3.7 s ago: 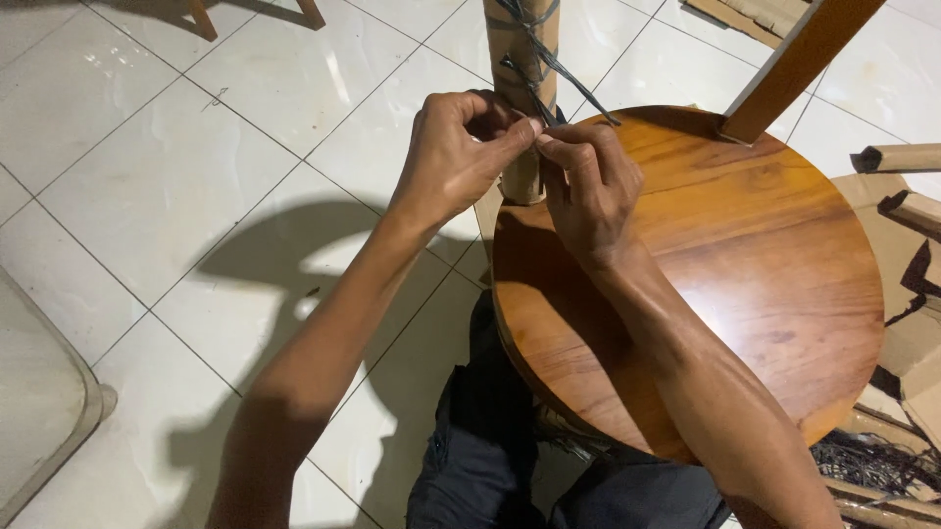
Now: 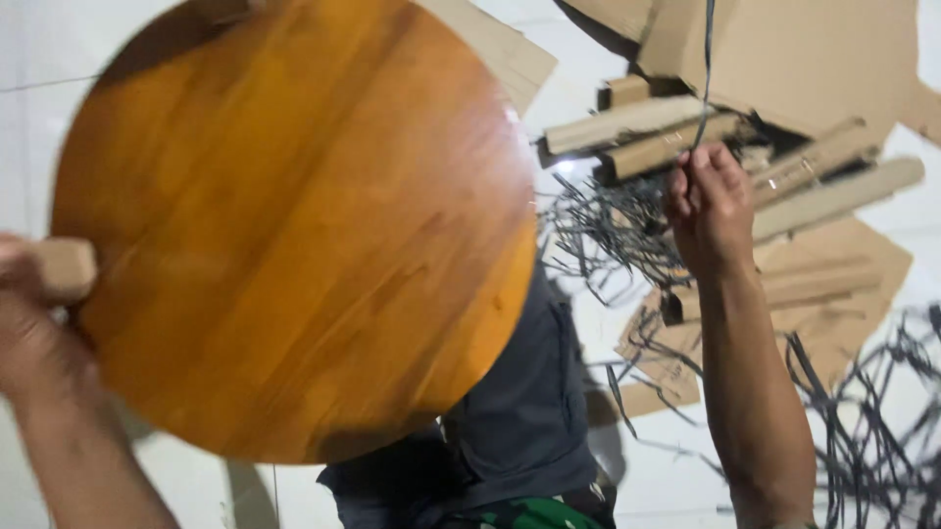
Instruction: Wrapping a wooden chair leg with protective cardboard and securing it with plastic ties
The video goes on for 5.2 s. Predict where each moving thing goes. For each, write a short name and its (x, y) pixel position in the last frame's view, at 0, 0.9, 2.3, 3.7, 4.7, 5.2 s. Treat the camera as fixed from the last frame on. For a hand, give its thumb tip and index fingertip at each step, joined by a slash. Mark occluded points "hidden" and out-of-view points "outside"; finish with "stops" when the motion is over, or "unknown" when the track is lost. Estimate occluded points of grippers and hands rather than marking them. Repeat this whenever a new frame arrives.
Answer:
round wooden chair: (294, 228) (154, 388) (116, 423) stops
black plastic tie: (704, 110) outside outside outside outside outside
left hand: (22, 253)/(35, 254) outside outside outside outside outside
right hand: (700, 155)/(694, 161) outside outside (58, 417)/(34, 423) outside outside

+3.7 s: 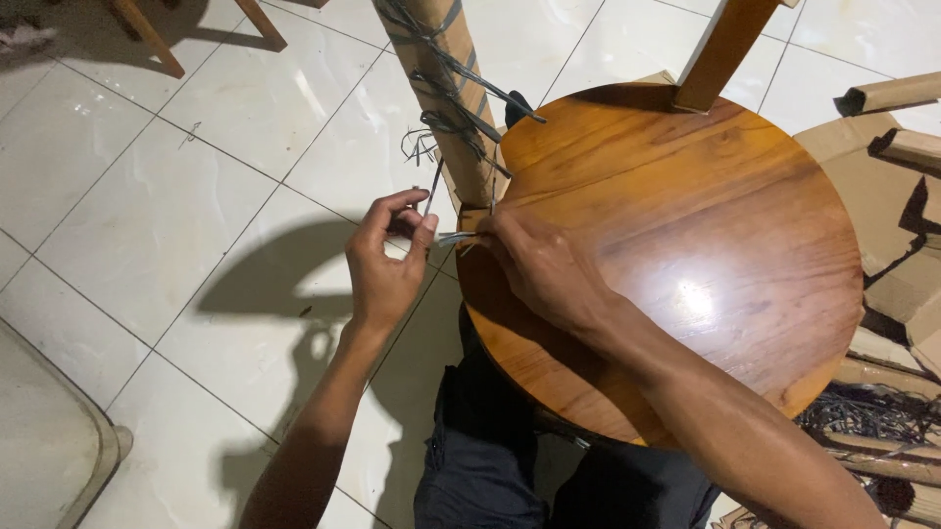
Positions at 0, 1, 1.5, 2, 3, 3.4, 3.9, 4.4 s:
black plastic tie: (444, 228) (434, 183) (448, 197) (454, 196) (487, 183) (478, 177) (476, 165) (483, 164)
left hand: (432, 216)/(424, 194) (443, 200)/(427, 186) (478, 232)/(481, 238) (430, 168)/(453, 169) (483, 174)/(484, 200) (474, 170)/(475, 179) (418, 175)/(436, 172) (433, 180)/(439, 175)
right hand: (495, 239)/(486, 233) (469, 182)/(454, 178) (466, 189)/(449, 187) (463, 197)/(460, 195) (485, 177)/(497, 186) (478, 182)/(483, 190) (518, 167)/(516, 178) (523, 157)/(527, 166)

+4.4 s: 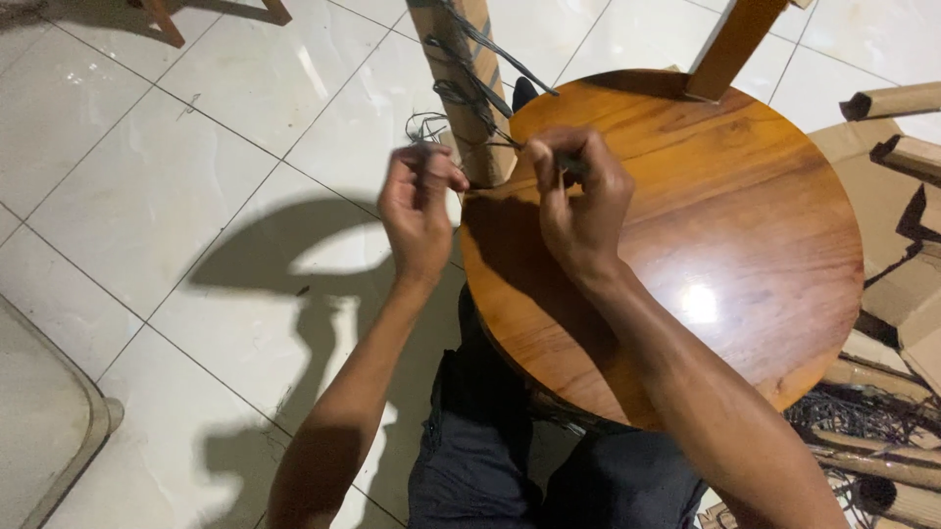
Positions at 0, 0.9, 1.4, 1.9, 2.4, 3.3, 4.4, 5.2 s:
black plastic tie: (493, 144) (474, 161) (469, 173) (473, 176) (477, 163) (486, 147) (482, 140) (513, 138)
left hand: (441, 158)/(447, 154) (470, 160)/(471, 154) (459, 187)/(457, 179) (472, 170)/(474, 140) (450, 174)/(459, 175) (476, 150)/(474, 153) (453, 141)/(455, 151) (523, 375)/(505, 329)
right hand: (534, 138)/(537, 148) (488, 152)/(478, 151) (490, 158)/(474, 153) (485, 168)/(471, 157) (486, 158)/(480, 154) (493, 146)/(492, 140) (513, 141)/(512, 153) (623, 182)/(617, 158)

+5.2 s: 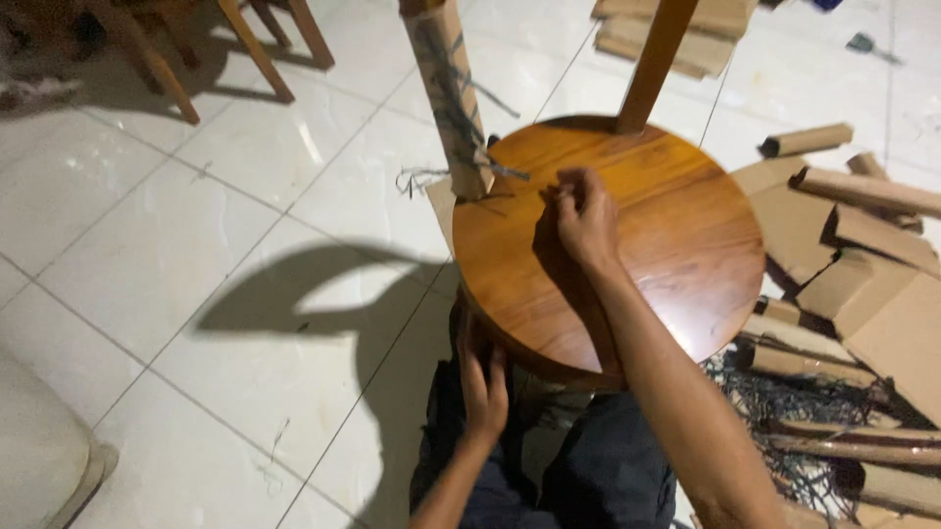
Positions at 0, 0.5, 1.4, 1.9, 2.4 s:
round wooden chair: (607, 250) (594, 248) (560, 232) (556, 226) (554, 223)
left hand: (497, 353)/(481, 318) (531, 403)/(522, 370) (520, 386)/(508, 371) (511, 404)/(510, 386) (506, 399)/(504, 379)
right hand: (564, 193)/(559, 176) (561, 199)/(552, 185) (548, 206)/(542, 194) (552, 201)/(550, 187) (567, 205)/(553, 198)

